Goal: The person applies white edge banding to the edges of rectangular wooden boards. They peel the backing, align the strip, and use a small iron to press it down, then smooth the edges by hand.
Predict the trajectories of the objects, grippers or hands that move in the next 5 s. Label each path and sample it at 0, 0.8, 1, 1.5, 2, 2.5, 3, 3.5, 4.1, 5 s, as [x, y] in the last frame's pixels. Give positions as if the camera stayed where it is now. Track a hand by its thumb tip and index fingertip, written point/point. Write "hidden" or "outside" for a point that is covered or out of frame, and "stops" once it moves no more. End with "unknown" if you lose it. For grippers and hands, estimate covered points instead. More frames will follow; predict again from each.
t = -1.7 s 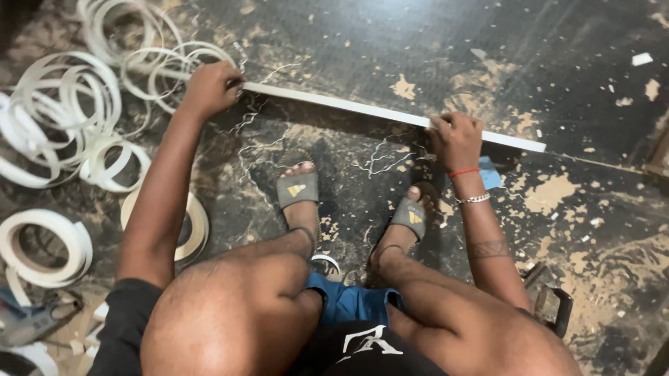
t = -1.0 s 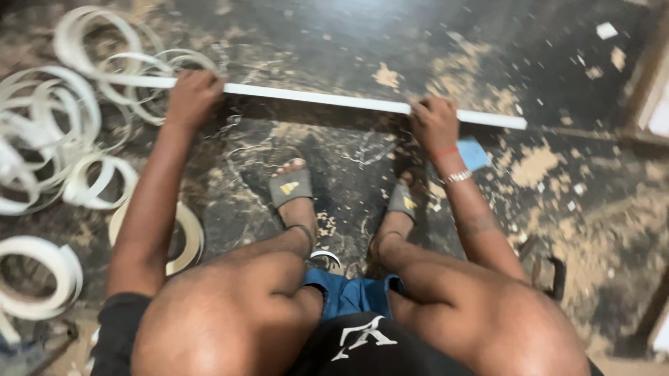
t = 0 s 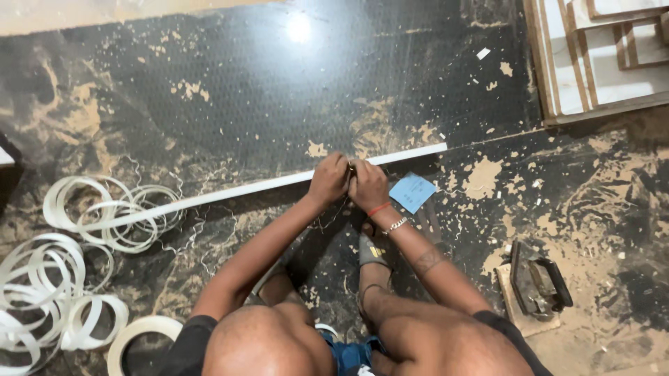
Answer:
small metal iron with black handle: [536, 282] [536, 282] [532, 275] [512, 225] [462, 144] [415, 150] [426, 147] [460, 143] [434, 146] [456, 142]
long white laminated wooden board: [298, 183] [306, 181] [310, 179] [308, 180] [310, 180] [304, 182] [307, 182] [330, 176] [318, 179] [308, 182]
white edge banding strip: [277, 182] [288, 179] [295, 176] [291, 179] [293, 178] [287, 180] [290, 179] [312, 175] [302, 176] [292, 180]
left hand: [356, 167]/[352, 158] [353, 168]/[354, 160] [355, 167]/[357, 161] [359, 169]/[372, 154] [363, 165]/[369, 153] [349, 169]/[355, 159] [351, 173]/[358, 160] [390, 161]/[392, 156] [380, 163]/[381, 155] [347, 171]/[356, 156]
right hand: [347, 167]/[345, 149] [524, 215]/[541, 221] [540, 245]/[547, 253] [540, 207]/[529, 196] [477, 107]/[468, 98] [418, 123]/[419, 103] [430, 109]/[432, 91] [476, 109]/[473, 95] [436, 119]/[436, 98] [478, 103]/[480, 85]

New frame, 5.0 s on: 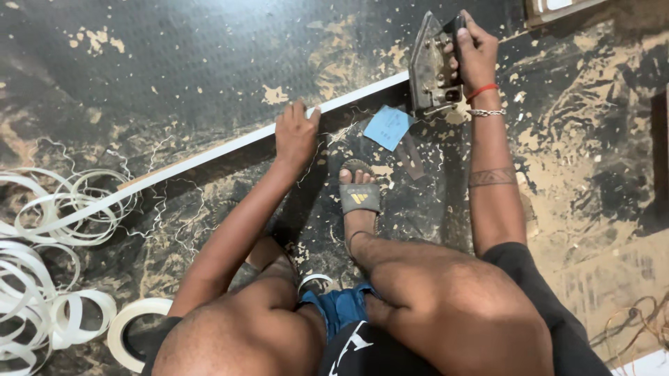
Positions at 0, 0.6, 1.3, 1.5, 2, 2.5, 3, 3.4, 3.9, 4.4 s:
small metal iron with black handle: [434, 66] [324, 106] [384, 77] [435, 59] [381, 79] [274, 120] [216, 145] [226, 140] [307, 106] [419, 69]
long white laminated wooden board: [272, 136] [273, 135] [263, 137] [262, 137] [258, 138] [248, 143] [248, 144] [260, 137] [264, 135] [272, 133]
white edge banding strip: [253, 137] [221, 150] [250, 136] [248, 136] [240, 140] [228, 145] [211, 153] [222, 147] [245, 138] [254, 135]
left hand: [314, 116]/[321, 96] [277, 126]/[278, 120] [251, 131]/[249, 123] [251, 128]/[245, 124] [235, 140]/[234, 133] [219, 146]/[213, 140] [215, 145]/[211, 139] [231, 143]/[215, 130] [227, 136]/[222, 127] [224, 134]/[222, 133]
right hand: [455, 10]/outside [314, 71]/[312, 34] [393, 24]/[385, 31] [458, 4]/outside [386, 27]/[383, 1] [250, 75]/[244, 44] [177, 111]/[161, 73] [192, 101]/[180, 66] [295, 57]/[287, 32] outside

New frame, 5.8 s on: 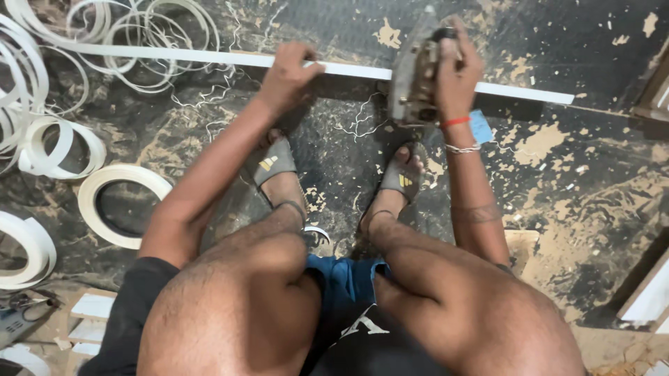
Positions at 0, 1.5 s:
small metal iron with black handle: [418, 73] [440, 71]
left hand: [336, 72]/[345, 52] [273, 54]/[276, 50]
right hand: [441, 0]/outside [467, 17]/outside

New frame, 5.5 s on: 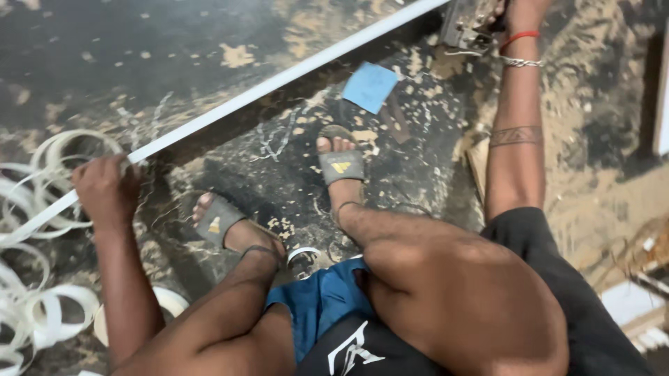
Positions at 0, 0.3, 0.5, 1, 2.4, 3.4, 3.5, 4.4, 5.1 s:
small metal iron with black handle: hidden [497, 98] [488, 146] [507, 151] stops
long white laminated wooden board: [287, 80] [258, 91] [291, 76] [303, 74] [256, 97] [247, 99] [249, 98] [277, 83] [287, 80]
white edge banding strip: [267, 86] [243, 94] [275, 79] [284, 78] [230, 104] [222, 107] [224, 106] [240, 94] [266, 84]
left hand: [133, 158]/[126, 155] [142, 154]/[139, 147] [202, 118]/[202, 115] [252, 87]/[248, 78] [164, 137]/[145, 128] [125, 148]/[119, 138] [126, 147]/[120, 136] [237, 107]/[208, 83] [189, 120]/[129, 96]

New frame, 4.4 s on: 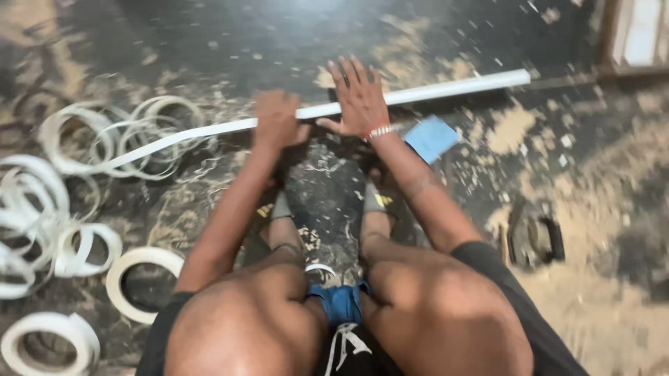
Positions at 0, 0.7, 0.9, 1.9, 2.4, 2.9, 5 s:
white edge banding strip: [324, 110] [348, 108] [342, 110] [367, 103] [333, 110] [336, 111] [339, 109]
left hand: [314, 119]/[300, 93] [273, 117]/[235, 84] [272, 123]/[245, 82] [352, 95]/[337, 53] [249, 75]/[214, 66] [234, 76]/[217, 54] [268, 119]/[238, 85]
right hand: [307, 116]/[320, 41] [492, 16]/outside [472, 35]/[508, 10] [273, 125]/[279, 40] unknown

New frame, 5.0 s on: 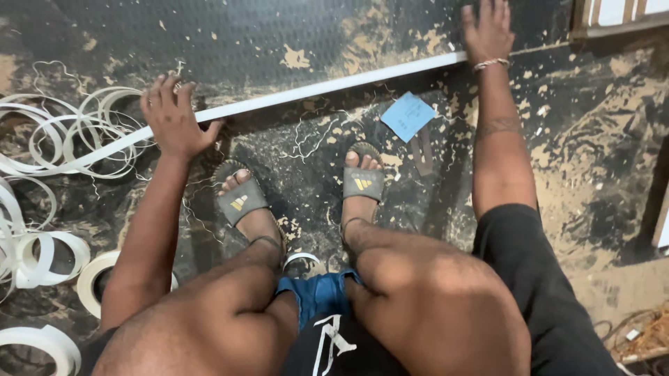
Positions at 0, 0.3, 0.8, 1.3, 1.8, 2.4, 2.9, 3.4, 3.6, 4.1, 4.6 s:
long white laminated wooden board: [329, 91] [326, 91] [319, 94] [319, 93] [325, 89] [310, 100] [345, 78] [488, 222] [506, 227] outside [647, 280]
white edge banding strip: [308, 91] [305, 91] [305, 92] [298, 92] [303, 90] [283, 99] outside hidden hidden hidden hidden
left hand: [232, 105]/[195, 69] [248, 108]/[238, 68] [286, 91]/[280, 68] [235, 109]/[197, 87] [236, 113]/[186, 64] [191, 129]/[184, 111] unknown
right hand: outside [360, 42]/[386, 0] [197, 118]/[194, 24] [372, 43]/outside outside [315, 115]/[307, 74] [362, 79]/[375, 25] [378, 164]/[391, 140] [380, 161]/[392, 136] unknown

